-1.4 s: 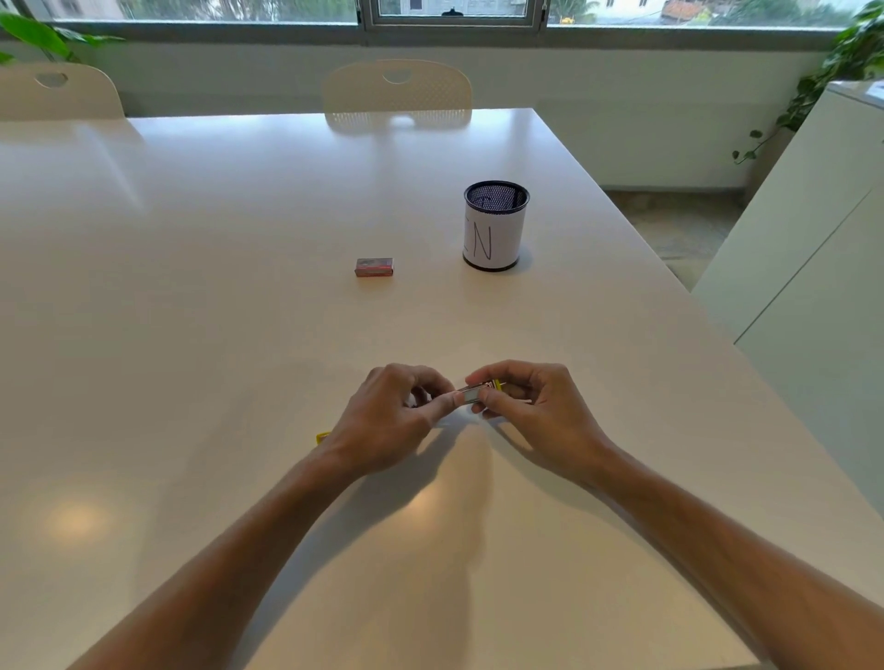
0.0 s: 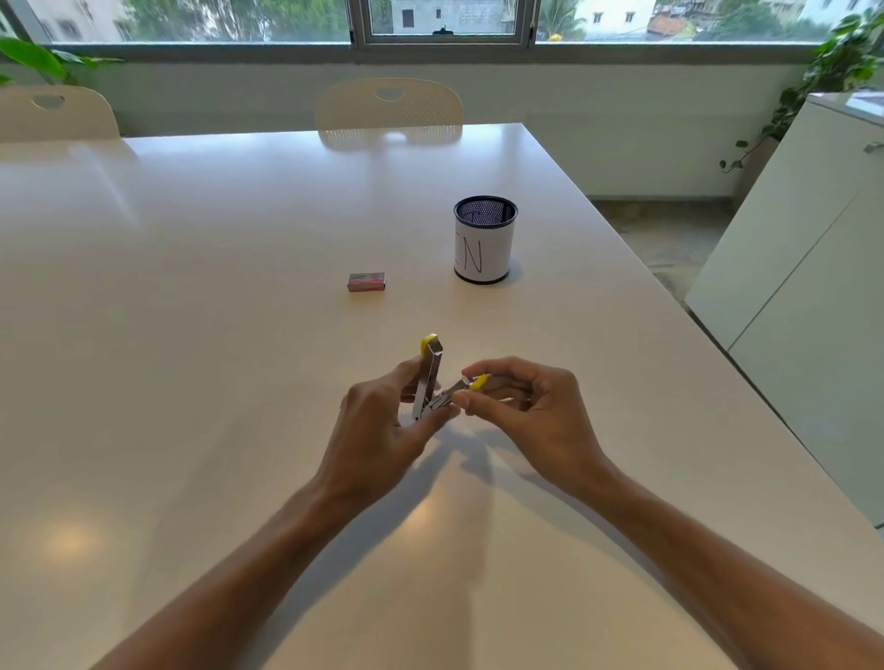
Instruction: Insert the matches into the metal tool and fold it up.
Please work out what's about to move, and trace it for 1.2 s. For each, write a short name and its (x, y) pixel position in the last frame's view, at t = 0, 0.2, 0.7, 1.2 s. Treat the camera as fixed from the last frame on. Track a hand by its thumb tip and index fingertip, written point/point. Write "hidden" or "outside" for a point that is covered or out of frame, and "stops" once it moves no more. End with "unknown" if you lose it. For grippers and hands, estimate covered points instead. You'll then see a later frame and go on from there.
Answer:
yellow and metal stapler: (435, 390) (443, 384) (458, 389) (468, 401)
left hand: (465, 400)/(444, 359) (467, 404)/(459, 364) (480, 420)/(484, 375) (482, 419)/(490, 396)
right hand: (459, 396)/(461, 371) (461, 395)/(459, 345) (465, 389)/(445, 352) (467, 382)/(455, 362)

